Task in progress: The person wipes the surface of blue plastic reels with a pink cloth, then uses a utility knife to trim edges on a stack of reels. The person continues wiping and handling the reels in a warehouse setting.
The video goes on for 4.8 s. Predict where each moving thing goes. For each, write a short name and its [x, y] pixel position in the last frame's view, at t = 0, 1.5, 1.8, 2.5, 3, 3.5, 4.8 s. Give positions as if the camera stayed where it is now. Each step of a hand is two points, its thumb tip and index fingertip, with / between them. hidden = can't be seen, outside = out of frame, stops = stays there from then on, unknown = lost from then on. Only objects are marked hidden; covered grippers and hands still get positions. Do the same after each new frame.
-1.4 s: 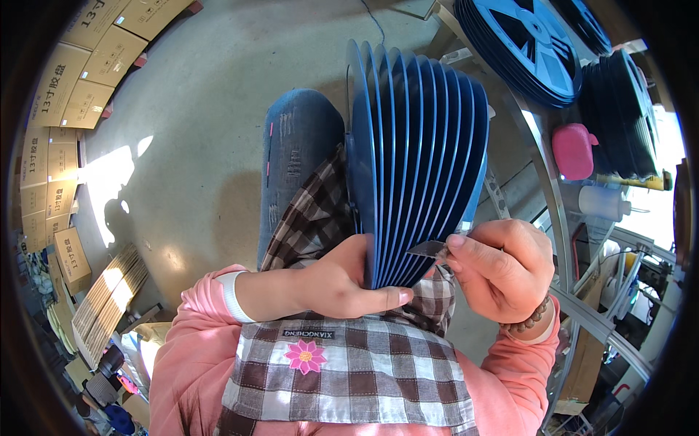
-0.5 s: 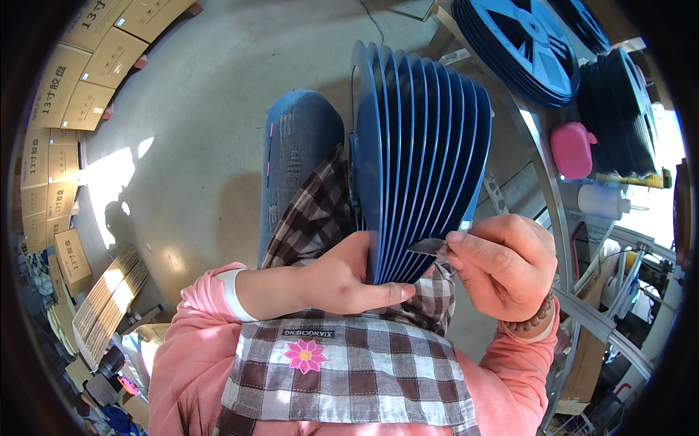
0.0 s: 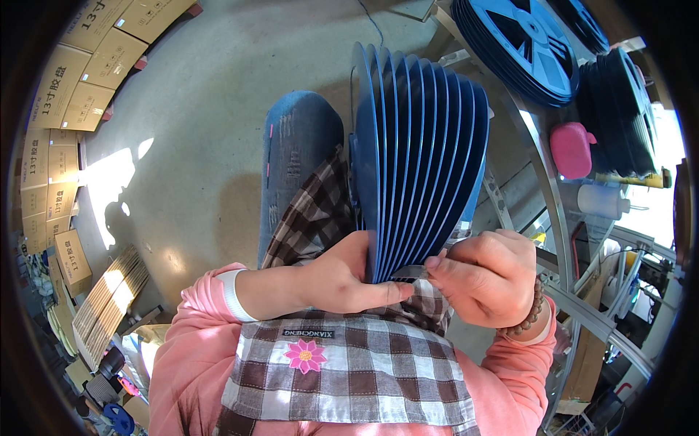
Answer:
small utility knife blade: [415, 272] [424, 232] [424, 222] [410, 263] [424, 230] [410, 244] [415, 257]
left hand: [400, 293]/[428, 230] [398, 291]/[428, 252] [401, 291]/[429, 254] [381, 295]/[423, 233] [400, 292]/[424, 262] [393, 295]/[417, 267] [381, 302]/[428, 251]
right hand: [437, 272]/[438, 262] [445, 243]/[448, 222] [445, 231]/[449, 209] [437, 267]/[431, 258] [445, 237]/[448, 223] [437, 244]/[432, 232] [437, 258]/[433, 250]

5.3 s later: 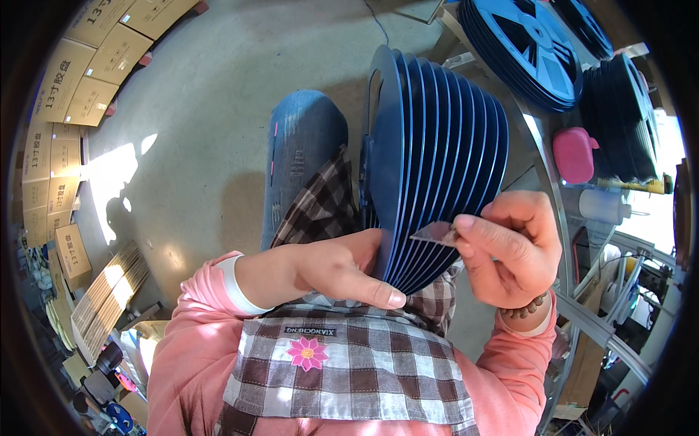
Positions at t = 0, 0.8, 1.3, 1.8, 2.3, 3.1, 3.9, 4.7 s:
stack of blue plastic reels: [431, 167] [431, 168] [430, 169] [428, 165] [428, 165] [426, 164] [309, 158] [349, 154]
small utility knife blade: [438, 233] [421, 234] [421, 236] [429, 222] [408, 241] [406, 247] [510, 151] [496, 130]
left hand: [403, 298]/[426, 271] [393, 293]/[424, 270] [392, 291]/[422, 268] [397, 289]/[422, 270] [399, 288]/[416, 271] [386, 301]/[428, 249] [194, 214]/[202, 196] [257, 201]/[264, 207]
right hand: [453, 237]/[456, 223] [444, 237]/[444, 224] [442, 238]/[444, 225] [444, 231]/[449, 214] [432, 243]/[431, 229] [427, 249]/[426, 239] [484, 149]/[472, 136] [485, 133]/[466, 125]

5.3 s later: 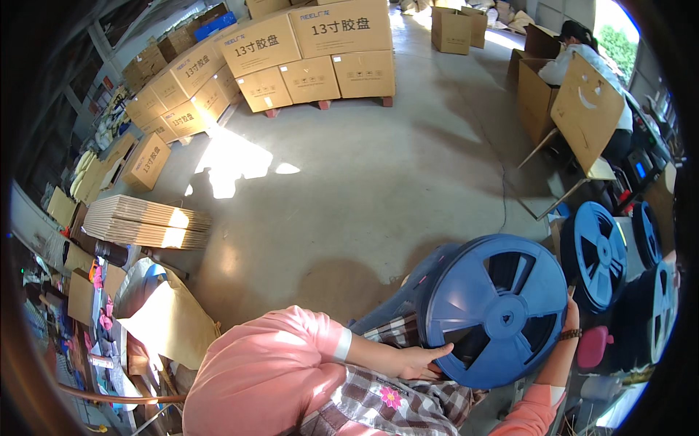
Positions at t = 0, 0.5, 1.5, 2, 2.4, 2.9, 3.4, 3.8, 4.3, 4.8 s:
stack of blue plastic reels: [497, 313] [485, 323] [496, 324] [480, 333] [478, 354] [478, 342] [493, 336] [475, 321] [472, 318] [500, 322]
small utility knife blade: [558, 311] [564, 306] [578, 333] hidden hidden hidden hidden hidden [544, 316] hidden
left hand: [452, 346]/[448, 364] [416, 364]/[419, 357] [502, 261]/[528, 255] [481, 246]/[491, 250] [507, 257]/[505, 257] [536, 280]/[521, 278] [541, 270]/[528, 270] [528, 256]/[516, 259] [513, 256]/[516, 256] [525, 259]/[518, 258]
right hand: [564, 293]/[556, 287] [548, 297]/[548, 283] [580, 329]/[579, 319] [524, 334]/[526, 324] [487, 343]/[485, 331] [510, 348]/[504, 337] [497, 334]/[497, 331] [529, 318]/[533, 315] [543, 319]/[539, 319] [570, 329]/[561, 324]

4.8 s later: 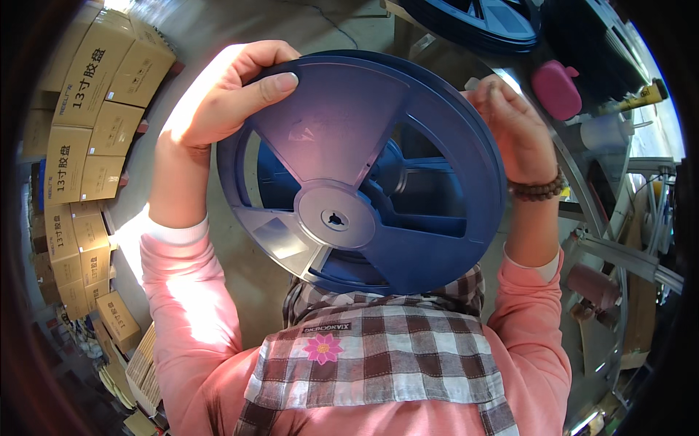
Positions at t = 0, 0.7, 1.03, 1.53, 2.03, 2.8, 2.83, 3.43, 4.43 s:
small utility knife blade: hidden hidden hidden [501, 130] [371, 153] hidden hidden hidden hidden
left hand: [295, 83]/[298, 88] [278, 92]/[295, 78] [292, 103]/[305, 72] [291, 98]/[300, 75] [272, 109]/[272, 89] [297, 103]/[311, 72] [300, 102]/[313, 73] [271, 108]/[281, 72] [287, 104]/[300, 62]
right hand: [495, 97]/[472, 100] [406, 150]/[402, 132] [431, 130]/[431, 112] [507, 82]/[488, 95] [377, 158]/[367, 153] [435, 107]/[433, 102] [436, 106]/[434, 101] [421, 135]/[398, 117] [430, 110]/[430, 96]

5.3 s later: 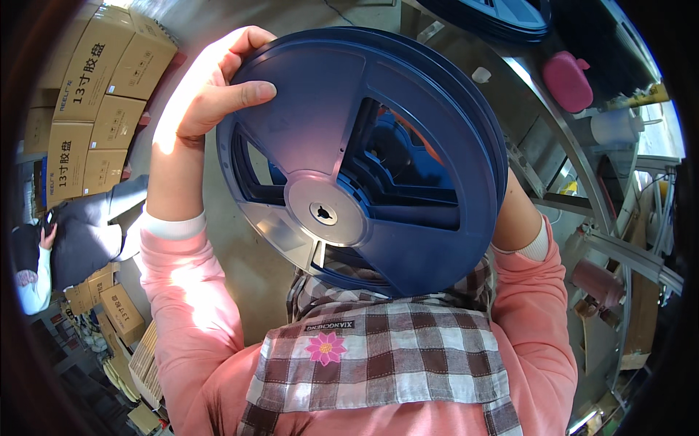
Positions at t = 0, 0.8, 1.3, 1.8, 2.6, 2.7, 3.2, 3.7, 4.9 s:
small utility knife blade: hidden [472, 73] hidden hidden hidden hidden [372, 145] hidden [380, 139]
left hand: [274, 97]/[277, 57] [285, 89]/[295, 44] [274, 95]/[287, 51] [278, 94]/[297, 32] [268, 100]/[285, 50] [268, 102]/[284, 53] [268, 103]/[285, 53] [273, 100]/[291, 32] [271, 109]/[287, 56]
right hand: [391, 109]/[379, 103] [471, 72]/[463, 83] [393, 100]/[378, 101] [426, 96]/[424, 75] [444, 108]/[416, 92] [421, 115]/[394, 97] [382, 138]/[360, 110] [428, 94]/[428, 67] [382, 107]/[373, 92]

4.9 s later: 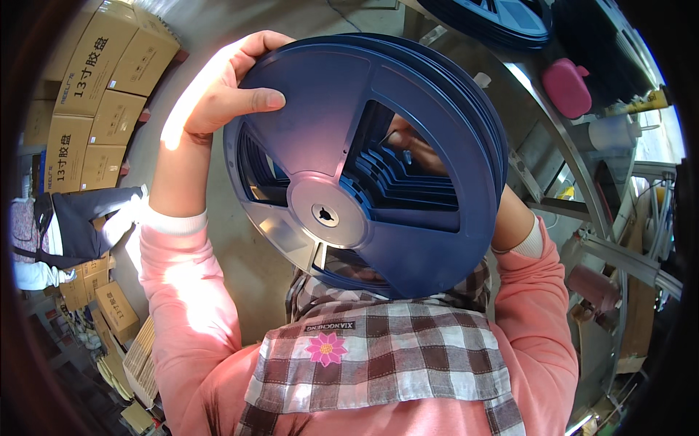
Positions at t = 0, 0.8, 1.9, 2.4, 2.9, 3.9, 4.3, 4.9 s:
small utility knife blade: [386, 138] hidden hidden hidden hidden [562, 118] hidden hidden
left hand: [283, 102]/[300, 52] [285, 110]/[306, 49] [281, 111]/[300, 32] [280, 112]/[298, 44] [276, 111]/[291, 51] [280, 103]/[278, 55] [268, 150]/[256, 112] [269, 151]/[267, 124]
right hand: [389, 108]/[381, 92] [491, 57]/[467, 62] [428, 89]/[429, 72] [476, 54]/[460, 65] [370, 119]/[362, 110] [559, 118]/[562, 114] [577, 127]/[581, 120] [428, 61]/[414, 52]

